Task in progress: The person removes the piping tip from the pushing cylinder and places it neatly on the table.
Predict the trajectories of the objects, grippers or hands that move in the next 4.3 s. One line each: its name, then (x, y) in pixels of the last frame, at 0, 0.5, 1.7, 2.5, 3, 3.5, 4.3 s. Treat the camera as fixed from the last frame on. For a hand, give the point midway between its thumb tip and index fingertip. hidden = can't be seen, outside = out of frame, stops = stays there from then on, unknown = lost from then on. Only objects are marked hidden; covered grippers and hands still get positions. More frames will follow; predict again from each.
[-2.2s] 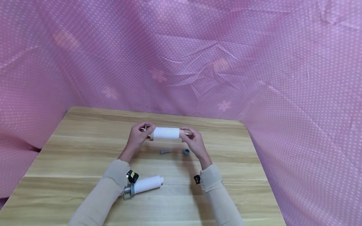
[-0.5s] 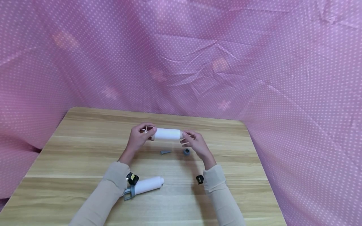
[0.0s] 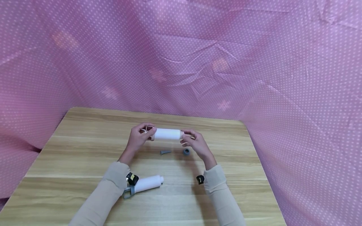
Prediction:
white piping cylinder with pink collar: (163, 134) (163, 133) (162, 134) (161, 136) (161, 137) (162, 137) (156, 134)
left hand: (152, 128) (152, 127) (151, 129) (150, 129) (150, 130) (151, 131) (145, 128)

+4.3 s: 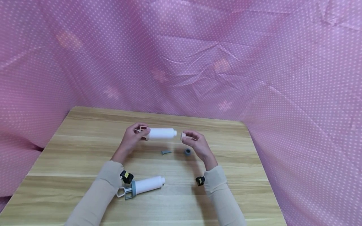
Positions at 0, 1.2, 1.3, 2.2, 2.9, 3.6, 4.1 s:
white piping cylinder with pink collar: (158, 134) (147, 130) (147, 131) (145, 133) (146, 133) (146, 137) (146, 137)
left hand: (147, 128) (138, 126) (138, 126) (136, 129) (136, 126) (138, 121) (146, 121)

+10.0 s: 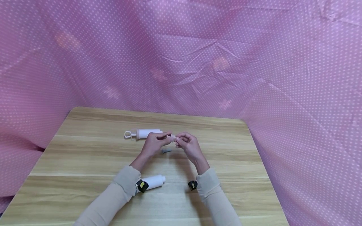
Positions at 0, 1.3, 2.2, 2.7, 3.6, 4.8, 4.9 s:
pink screw ring: (172, 138) (175, 136) (180, 134) (185, 133) stops
slender pink piping tip: (175, 138) (172, 135) (173, 133) (177, 132) stops
left hand: (170, 135) (172, 134) (171, 130) (172, 129) (173, 128) (174, 131) (174, 131)
right hand: (173, 138) (172, 137) (178, 133) (182, 132) stops

